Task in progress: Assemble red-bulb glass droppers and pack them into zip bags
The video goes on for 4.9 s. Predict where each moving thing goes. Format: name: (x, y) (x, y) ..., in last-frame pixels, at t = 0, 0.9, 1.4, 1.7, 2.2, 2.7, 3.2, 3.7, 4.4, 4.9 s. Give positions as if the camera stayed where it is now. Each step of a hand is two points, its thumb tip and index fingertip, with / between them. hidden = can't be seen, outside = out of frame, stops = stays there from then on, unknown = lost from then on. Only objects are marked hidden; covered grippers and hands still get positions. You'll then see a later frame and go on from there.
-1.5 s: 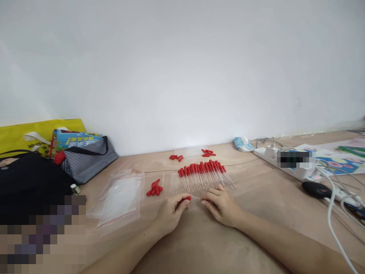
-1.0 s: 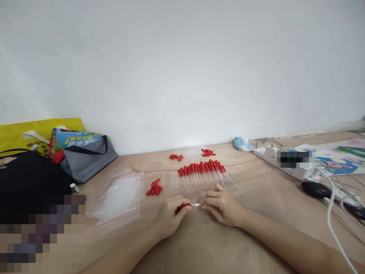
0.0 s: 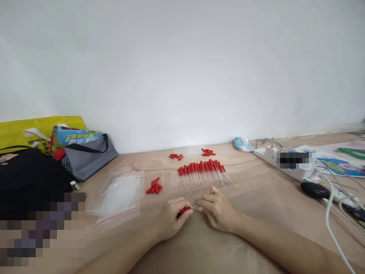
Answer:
red rubber bulb: (185, 210) (187, 191) (205, 165) hidden hidden hidden hidden hidden hidden hidden
clear glass dropper tube: (198, 207) (200, 194) (210, 176) hidden hidden hidden hidden hidden hidden hidden
red rubber bulb: hidden hidden hidden hidden hidden (157, 180) (153, 172) (186, 199) (185, 199) (186, 209)
clear glass dropper tube: hidden hidden hidden hidden hidden (175, 182) (193, 193) (201, 193) (197, 198) (199, 206)
left hand: (191, 209)/(190, 218) (181, 200)/(184, 191) (176, 196)/(176, 189) (164, 185)/(162, 182) (149, 179)/(153, 179) (158, 178)/(153, 183) (158, 171)/(153, 178) (188, 201)/(192, 202) (189, 201)/(190, 204) (191, 209)/(192, 213)
right hand: (201, 207)/(200, 214) (204, 197)/(203, 199) (208, 171)/(207, 168) (204, 172)/(203, 172) (177, 182)/(179, 183) (177, 181)/(177, 184) (204, 193)/(196, 194) (207, 195)/(201, 195) (204, 202)/(195, 200) (204, 205)/(203, 210)

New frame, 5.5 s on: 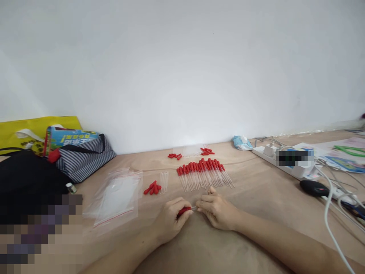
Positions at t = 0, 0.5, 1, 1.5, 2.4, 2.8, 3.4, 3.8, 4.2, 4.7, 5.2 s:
red rubber bulb: (185, 210) (194, 175) (200, 166) hidden hidden hidden hidden hidden hidden hidden hidden
clear glass dropper tube: (198, 207) (204, 182) hidden hidden hidden hidden hidden hidden hidden hidden hidden
red rubber bulb: hidden hidden hidden hidden (154, 181) (156, 179) (180, 204) (181, 198) (185, 200) (185, 207) (186, 213)
clear glass dropper tube: hidden hidden hidden hidden hidden (172, 181) (208, 188) (199, 194) (198, 198) (198, 204) (199, 209)
left hand: (191, 210)/(191, 215) (180, 200)/(180, 193) (184, 207)/(185, 209) (158, 182)/(154, 185) (156, 183)/(156, 181) (156, 182)/(155, 178) (177, 209)/(187, 203) (184, 199)/(186, 201) (188, 201)/(193, 203) (189, 207)/(191, 213) (192, 213)/(192, 218)
right hand: (200, 208)/(198, 213) (207, 186)/(202, 183) (202, 173)/(200, 169) (192, 178)/(191, 180) (167, 180)/(170, 178) (172, 181)/(174, 182) (211, 191)/(207, 193) (206, 197)/(202, 200) (205, 200)/(201, 203) (207, 202)/(202, 206) (203, 209)/(202, 214)

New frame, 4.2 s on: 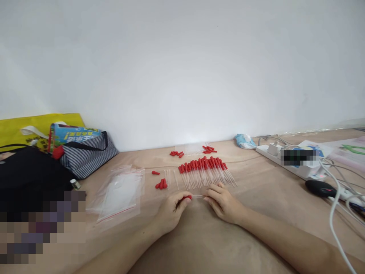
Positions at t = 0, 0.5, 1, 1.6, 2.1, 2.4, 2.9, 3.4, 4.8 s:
red rubber bulb: (187, 198) (186, 205) (188, 210) (187, 202) (212, 161) (211, 159) hidden hidden hidden
clear glass dropper tube: (200, 196) (200, 202) (200, 207) (199, 202) (219, 172) (216, 171) hidden hidden hidden
red rubber bulb: (156, 173) (156, 173) (156, 173) (156, 173) (156, 173) (156, 172) hidden hidden (188, 196)
clear glass dropper tube: (176, 179) (176, 179) (176, 179) (176, 179) (176, 179) (176, 179) (176, 179) (175, 182) (200, 196)
left hand: (190, 198)/(195, 201) (191, 205)/(193, 210) (194, 210)/(194, 216) (188, 203)/(193, 202) (162, 175)/(165, 175) (156, 174)/(159, 173) (165, 167)/(171, 168) (177, 173)/(177, 178) (190, 198)/(194, 198)
right hand: (207, 198)/(203, 201) (209, 200)/(204, 204) (205, 207)/(204, 212) (202, 205)/(202, 206) (216, 167)/(215, 164) (212, 165)/(212, 165) (211, 166)/(211, 167) (209, 177)/(208, 180) (204, 200)/(199, 202)

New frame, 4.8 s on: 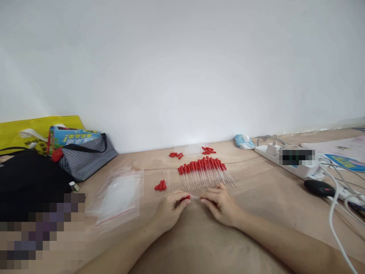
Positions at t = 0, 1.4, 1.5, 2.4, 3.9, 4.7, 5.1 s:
red rubber bulb: (186, 198) (188, 211) (188, 210) (223, 161) hidden hidden hidden
clear glass dropper tube: (199, 198) (199, 207) (200, 208) (229, 173) hidden hidden hidden
clear glass dropper tube: hidden hidden hidden hidden hidden (176, 175) (206, 184)
left hand: (189, 200)/(194, 200) (193, 210)/(193, 217) (193, 210)/(193, 218) (185, 203)/(189, 196) (165, 192)/(168, 182) (172, 177)/(170, 166) (169, 181)/(168, 171)
right hand: (204, 201)/(199, 203) (203, 207)/(205, 214) (202, 207)/(204, 215) (228, 169)/(226, 166) (184, 183)/(184, 186) (180, 176)/(181, 179) (208, 185)/(210, 188)

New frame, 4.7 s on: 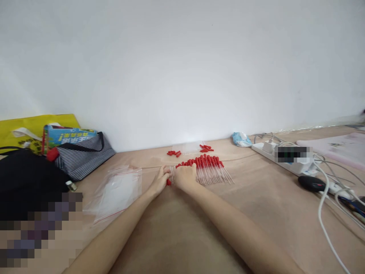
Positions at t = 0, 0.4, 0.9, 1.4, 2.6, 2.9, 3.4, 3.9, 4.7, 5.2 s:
red rubber bulb: hidden (165, 180) (163, 181) (182, 195) (184, 202) (185, 206) (185, 209) (186, 204) (174, 165) (178, 164)
clear glass dropper tube: (174, 174) (203, 181) (206, 182) (206, 188) (198, 199) (198, 201) (197, 205) (195, 203) (180, 181) (183, 178)
left hand: (170, 175)/(168, 165) (167, 179)/(166, 170) (168, 183)/(168, 174) (182, 200)/(183, 184) (187, 203)/(191, 206) (188, 206)/(192, 209) (190, 209)/(191, 214) (186, 203)/(190, 207) (180, 167)/(179, 166) (182, 162)/(180, 162)
right hand: (177, 175)/(178, 177) (205, 182)/(207, 186) (211, 184)/(205, 183) (207, 189)/(206, 194) (206, 197)/(201, 201) (207, 199)/(201, 200) (203, 204)/(202, 209) (198, 205)/(198, 208) (200, 198)/(198, 196) (204, 195)/(199, 196)

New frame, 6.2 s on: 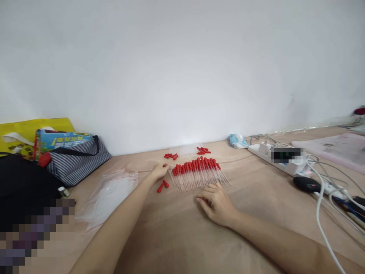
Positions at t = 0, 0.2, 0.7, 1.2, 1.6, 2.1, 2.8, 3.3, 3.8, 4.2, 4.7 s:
red rubber bulb: (160, 188) (160, 188) (161, 188) (169, 196) (156, 191) (158, 193) (181, 196) (178, 202) (179, 209) (176, 199) (166, 167)
clear glass dropper tube: hidden hidden (171, 184) (171, 184) (171, 185) (170, 186) (192, 195) (192, 201) (192, 206) (189, 198) (173, 181)
right hand: (200, 200)/(198, 203) (200, 200)/(198, 203) (200, 200)/(197, 203) (195, 198)/(194, 201) (170, 181)/(173, 181) (174, 180)/(177, 179) (198, 198)/(193, 200) (198, 202)/(196, 207) (196, 205)/(193, 211) (192, 202)/(189, 207) (198, 199)/(192, 196)

